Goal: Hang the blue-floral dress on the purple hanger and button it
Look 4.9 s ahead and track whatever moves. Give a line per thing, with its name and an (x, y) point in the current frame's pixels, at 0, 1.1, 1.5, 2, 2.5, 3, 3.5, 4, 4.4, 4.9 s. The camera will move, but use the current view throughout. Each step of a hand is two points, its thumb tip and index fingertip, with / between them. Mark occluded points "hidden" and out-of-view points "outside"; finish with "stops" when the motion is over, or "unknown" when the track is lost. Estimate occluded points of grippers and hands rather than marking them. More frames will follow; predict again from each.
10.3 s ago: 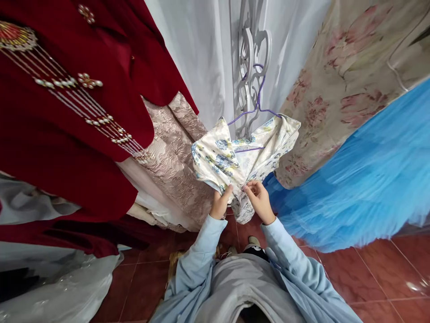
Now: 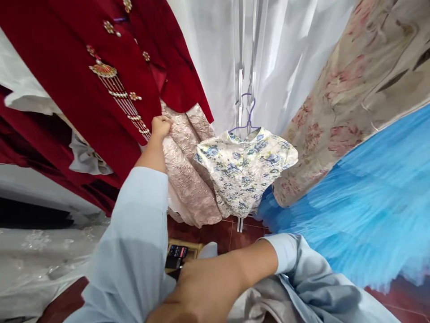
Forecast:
white blue-floral dress: (245, 170) (234, 169) (231, 170) (229, 167) (252, 181) (240, 210) (266, 213) (250, 184) (230, 167) (236, 163)
left hand: (173, 110)/(172, 121) (240, 141)/(241, 145) (237, 142)/(239, 146) (202, 125)/(202, 126) (211, 166)/(213, 170) (254, 193)/(253, 194) (251, 208)/(250, 211) (215, 181)/(211, 183) (189, 148)/(191, 144) (193, 131)/(201, 133)
right hand: outside (243, 144)/(240, 150) (239, 142)/(239, 152) (236, 180)/(238, 190) (239, 190)/(240, 197) (246, 201)/(247, 206) (281, 187)/(273, 189) (273, 143)/(269, 148) (264, 144)/(266, 154) (271, 142)/(273, 152)

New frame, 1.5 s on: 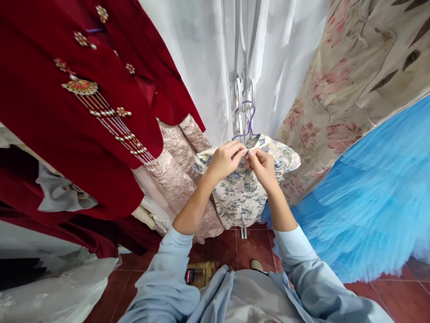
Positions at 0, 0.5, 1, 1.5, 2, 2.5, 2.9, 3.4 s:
white blue-floral dress: (243, 182) (238, 178) (258, 186) (253, 220) (282, 219) (262, 192) (237, 176) (244, 172)
left hand: (244, 151)/(246, 154) (202, 137)/(202, 138) (214, 178)/(215, 180) (265, 200)/(264, 201) (265, 217)/(264, 219) (223, 195)/(219, 197) (187, 162)/(189, 157) (190, 143)/(199, 144)
right hand: (248, 150)/(247, 160) (244, 189)/(248, 199) (246, 197)/(248, 205) (258, 209)/(259, 214) (293, 189)/(285, 193) (277, 146)/(272, 151) (269, 149)/(270, 157) (277, 146)/(278, 155)

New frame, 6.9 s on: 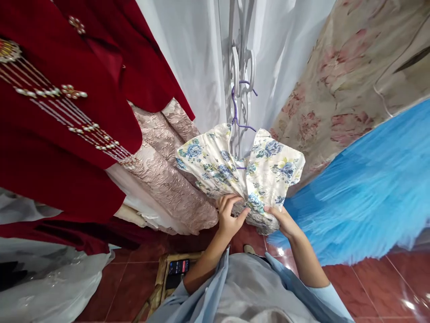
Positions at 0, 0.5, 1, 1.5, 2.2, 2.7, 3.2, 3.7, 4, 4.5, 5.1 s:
white blue-floral dress: (243, 179) (253, 184) (254, 177) (255, 170) (252, 175) (245, 173) (242, 171) (244, 174) (248, 178) (254, 176) (254, 182)
left hand: (246, 207)/(240, 201) (249, 202)/(248, 203) (254, 203)/(253, 209) (260, 213)/(260, 219) (264, 255)/(265, 259) (255, 265)/(253, 267) (243, 248)/(246, 247) outside (261, 233)/(257, 228) (254, 212)/(254, 216) (237, 178)/(235, 168)
right hand: (264, 208)/(259, 199) (272, 203)/(267, 194) (271, 198)/(271, 192) (262, 210)/(263, 216) (257, 207)/(265, 212) (248, 204)/(253, 210) (245, 204)/(253, 211) (249, 205)/(253, 213) (256, 208)/(260, 214) (252, 190)/(255, 200) (248, 150)/(250, 159)

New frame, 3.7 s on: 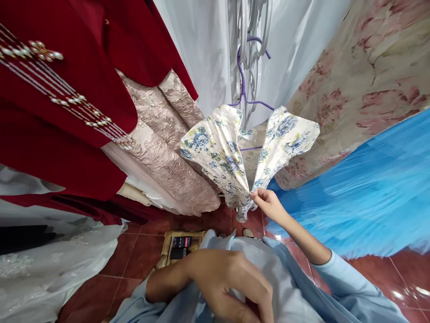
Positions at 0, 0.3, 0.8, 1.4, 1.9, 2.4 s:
white blue-floral dress: (247, 161) (251, 165) (258, 164) (256, 170) (241, 158) (245, 170)
left hand: outside (259, 223)/(256, 218) (254, 201)/(254, 205) (238, 165)/(236, 154) (190, 96)/(197, 101) unknown
right hand: (250, 195)/(253, 203) (257, 197)/(261, 204) (254, 179)/(257, 190) (252, 133)/(254, 144) (239, 162)/(243, 168) (229, 189)/(230, 182)

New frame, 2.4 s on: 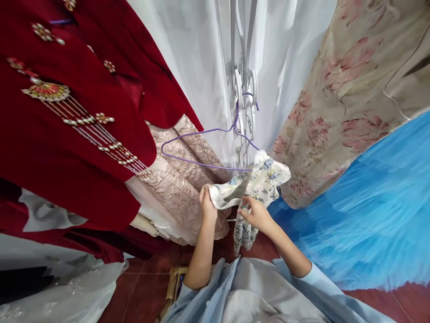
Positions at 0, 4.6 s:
white blue-floral dress: (252, 190) (242, 183)
right hand: (239, 211)/(238, 203) (250, 198)/(257, 191)

